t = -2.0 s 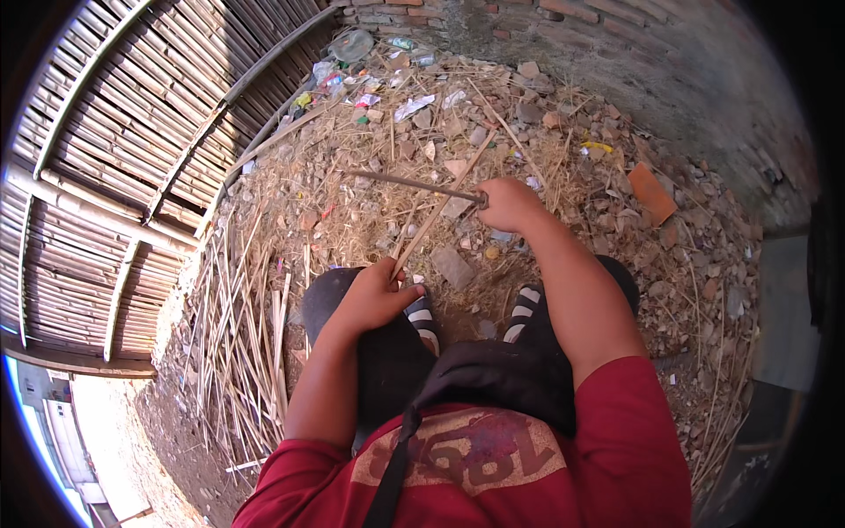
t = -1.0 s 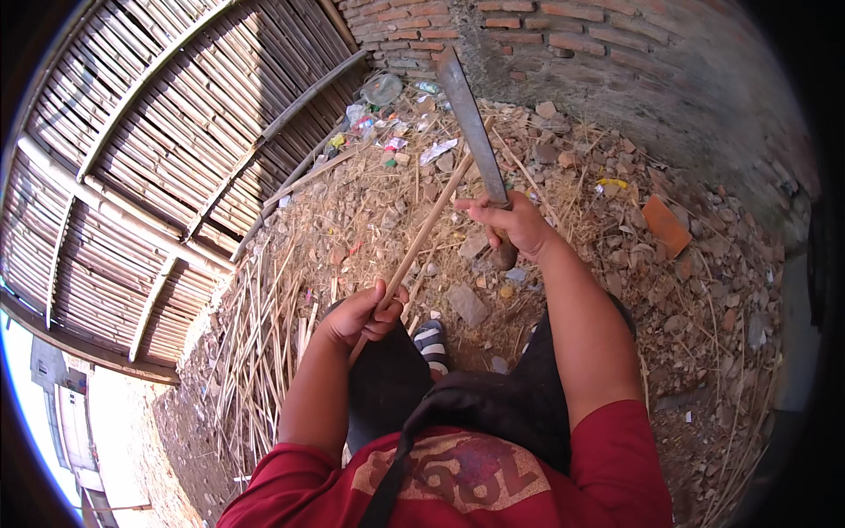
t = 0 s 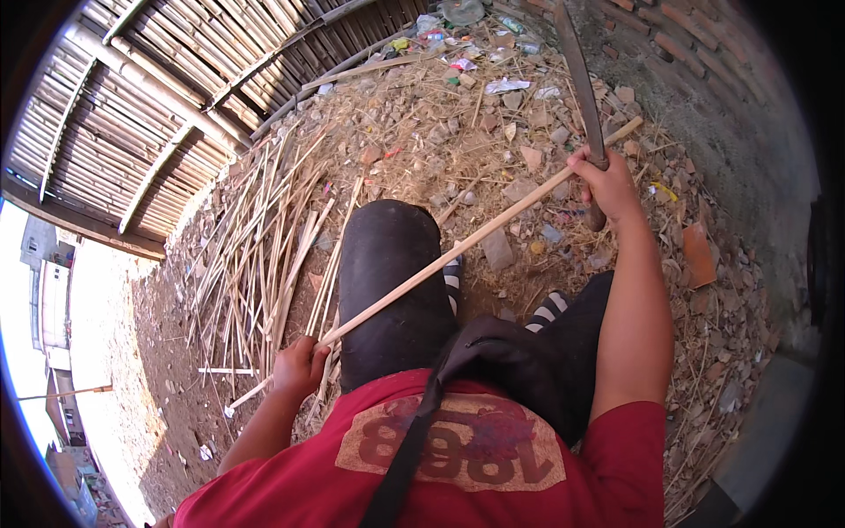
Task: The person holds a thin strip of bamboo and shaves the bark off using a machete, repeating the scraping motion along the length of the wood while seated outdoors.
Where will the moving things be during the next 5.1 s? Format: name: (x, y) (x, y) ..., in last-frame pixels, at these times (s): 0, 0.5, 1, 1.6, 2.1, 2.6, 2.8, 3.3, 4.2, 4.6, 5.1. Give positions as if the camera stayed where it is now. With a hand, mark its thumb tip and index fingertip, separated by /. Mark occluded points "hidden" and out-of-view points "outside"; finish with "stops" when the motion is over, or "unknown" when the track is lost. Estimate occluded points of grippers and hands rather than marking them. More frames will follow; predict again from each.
machete: (588, 106) (476, 162) (463, 174) (437, 201) (461, 187) (477, 164) (438, 205) (436, 200) (438, 199) (476, 163) (471, 167)
long thin bamboo strip: (440, 263) (414, 231) (404, 237) (408, 249) (414, 247) (420, 241) (415, 243) (416, 233) stops
left hand: (327, 348)/(314, 352) (346, 318)/(334, 334) (347, 303)/(336, 322) (348, 305)/(334, 318) (353, 300)/(338, 314) stops
right hand: (569, 160)/(572, 161) (537, 210)/(535, 166) (521, 219)/(531, 203) (499, 232)/(507, 210) (510, 222)/(521, 207) (518, 210)/(528, 194) (503, 226)/(510, 206) (499, 223)/(509, 207) (499, 225)/(509, 210) (522, 207)/(532, 195) (523, 208)/(531, 194)

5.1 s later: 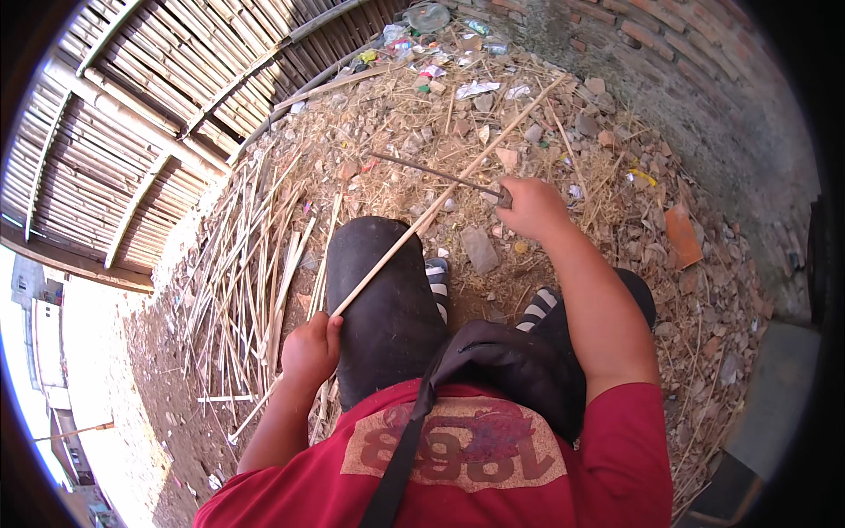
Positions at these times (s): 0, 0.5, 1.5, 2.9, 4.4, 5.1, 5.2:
machete: (446, 176) (425, 208) (446, 178) (431, 193) (472, 152) (445, 193) (438, 187)
long thin bamboo strip: (396, 247) (398, 247) (392, 246) (406, 241) (432, 212) (423, 219) (422, 206)
left hand: (337, 318)/(324, 331) (339, 318)/(324, 332) (334, 316)/(321, 327) (334, 317)/(328, 327) (317, 317)/(308, 333) stops
right hand: (501, 210)/(508, 195) (489, 224)/(492, 207) (508, 209)/(514, 198) (487, 227)/(490, 210) (510, 207)/(516, 198) (499, 233)/(501, 220) (489, 229)/(491, 215)

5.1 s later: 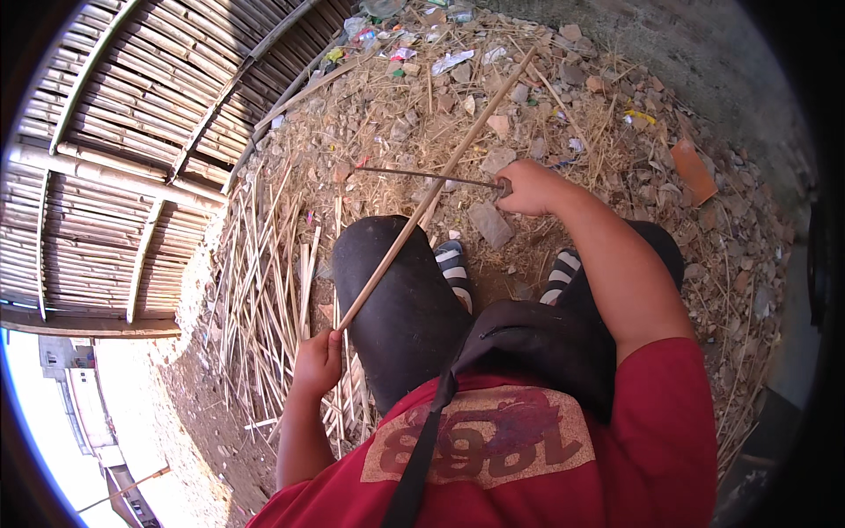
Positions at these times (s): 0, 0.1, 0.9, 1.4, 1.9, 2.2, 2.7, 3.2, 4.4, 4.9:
machete: (438, 177) (429, 172) (423, 164) (414, 183) (422, 191) (413, 196) (422, 200) (461, 125) (434, 191) (421, 216)
long thin bamboo strip: (422, 209) (418, 196) (403, 173) (401, 184) (418, 204) (418, 194) (419, 196) (422, 189) (420, 239) (415, 236)
left hand: (337, 331)/(332, 348) (335, 333)/(332, 349) (318, 329)/(315, 339) (317, 335)/(313, 348) (329, 344)/(323, 353) (328, 335)/(322, 347) (322, 341)/(316, 349) (318, 342)/(312, 353) (352, 353)/(331, 362) (363, 323)/(353, 340)
right hand: (504, 207)/(503, 192) (492, 205)/(491, 189) (491, 201)/(493, 187) (487, 202)/(487, 192) (492, 202)/(492, 189) (490, 201)/(487, 189) (495, 202)/(489, 182) (509, 172)/(514, 164) (503, 201)/(503, 191) (491, 209)/(496, 197)

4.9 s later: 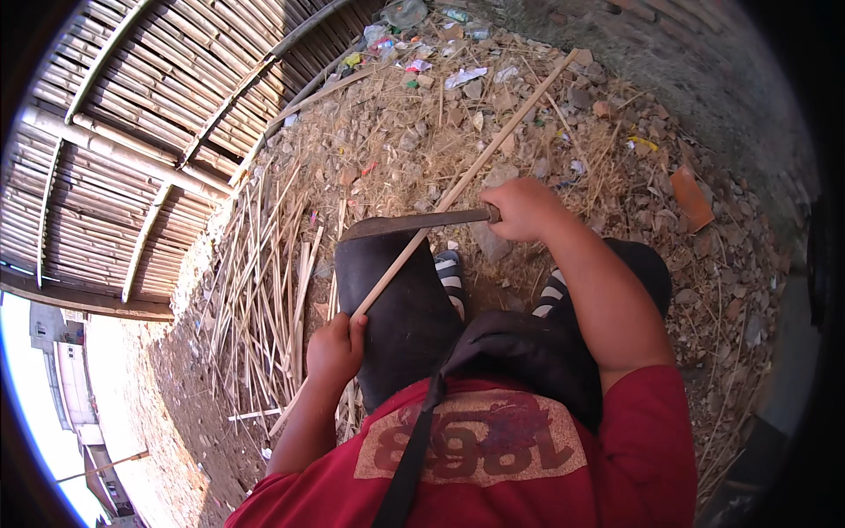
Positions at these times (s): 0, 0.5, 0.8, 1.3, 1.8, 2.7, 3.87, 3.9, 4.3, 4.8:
machete: (426, 220) (458, 156) (435, 196) (481, 115) (536, 86) (432, 195) (466, 143) (475, 143) (491, 115) (494, 123)
long thin bamboo strip: (419, 239) (423, 226) (420, 225) (429, 226) (467, 194) (454, 202) (429, 179) (427, 180) (351, 177) hidden
left hand: (360, 317)/(348, 333) (356, 309)/(346, 328) (358, 313)/(349, 331) (361, 321)/(343, 331) (332, 373)/(321, 381) (360, 336)/(350, 351) (347, 331)/(350, 359) (346, 331)/(350, 359) (297, 342)/(296, 356) (256, 396)/(243, 401)
right hand: (494, 220)/(499, 210) (498, 202)/(499, 189) (494, 221)/(496, 208) (477, 176)/(482, 179) (511, 140)/(506, 141) (491, 227)/(489, 205) (506, 202)/(508, 179) (511, 195)/(515, 173) (522, 177)/(534, 156) (525, 183)/(537, 162)

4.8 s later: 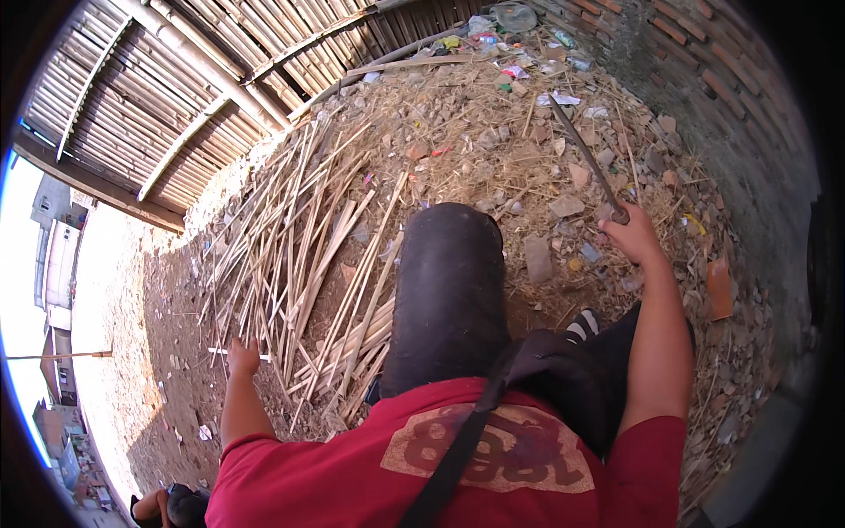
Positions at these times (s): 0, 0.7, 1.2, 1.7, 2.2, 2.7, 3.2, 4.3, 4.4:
machete: (589, 158) (658, 248) (659, 249) (648, 226) (608, 127) (584, 174) (576, 157) (530, 198) (518, 216)
wider flat bamboo strip: (375, 298) (377, 299) (382, 298) (361, 276) (411, 157) (588, 184) (563, 194) (545, 208) (552, 209)
left hand: (253, 339)/(237, 340) (363, 350)/(340, 340) (371, 354)/(360, 347) (345, 319)/(332, 315) (367, 229)/(376, 238) (539, 266)/(533, 254) (534, 272)/(529, 252) stops
right hand: (599, 224)/(613, 208) (673, 292)/(686, 273) (668, 289)/(682, 273) (660, 275)/(676, 259) (632, 198)/(645, 193) (627, 225)/(633, 216) (607, 218)/(609, 209) (582, 240)/(586, 230) (578, 242)/(583, 230)

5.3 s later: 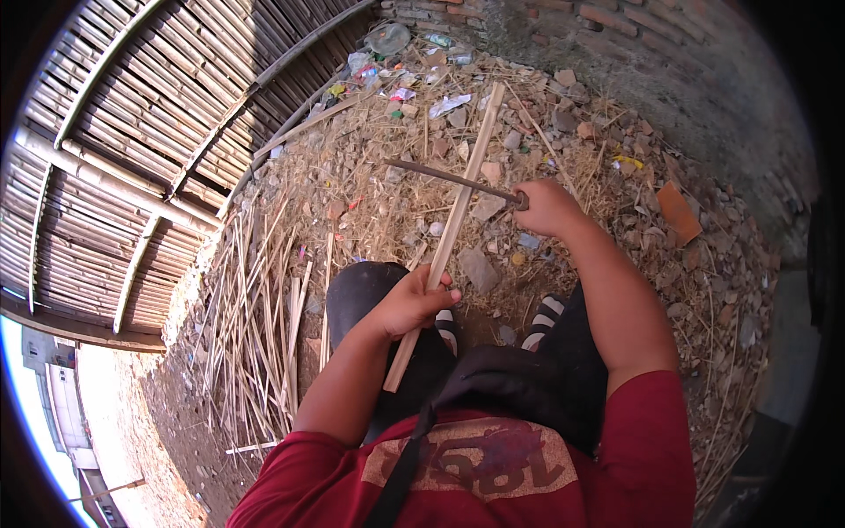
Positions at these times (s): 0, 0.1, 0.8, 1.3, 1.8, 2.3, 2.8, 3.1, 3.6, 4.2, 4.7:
machete: (462, 181) (448, 189) (425, 224) (417, 224) (422, 247) (435, 209) (451, 172) (423, 248) (431, 226) (434, 205) (451, 181)
wider flat bamboo strip: (450, 232) (447, 227) (436, 239) (427, 253) (427, 255) (429, 251) (421, 240) (427, 247) (427, 244) (421, 238) (422, 235)
left hand: (459, 296)/(445, 281) (459, 292)/(445, 280) (410, 304)/(401, 301) (392, 314)/(383, 308) (392, 314)/(385, 310) (388, 310)/(385, 312) (396, 318)/(385, 318) (400, 322)/(385, 319) stops
right hand: (516, 218)/(514, 204) (509, 223)/(505, 207) (506, 236)/(506, 225) (492, 248)/(491, 236) (501, 246)/(498, 234) (507, 231)/(505, 220) (512, 217)/(511, 206) (497, 249)/(499, 235) (502, 236)/(500, 224) (500, 230)/(501, 218) (508, 215)/(508, 200)

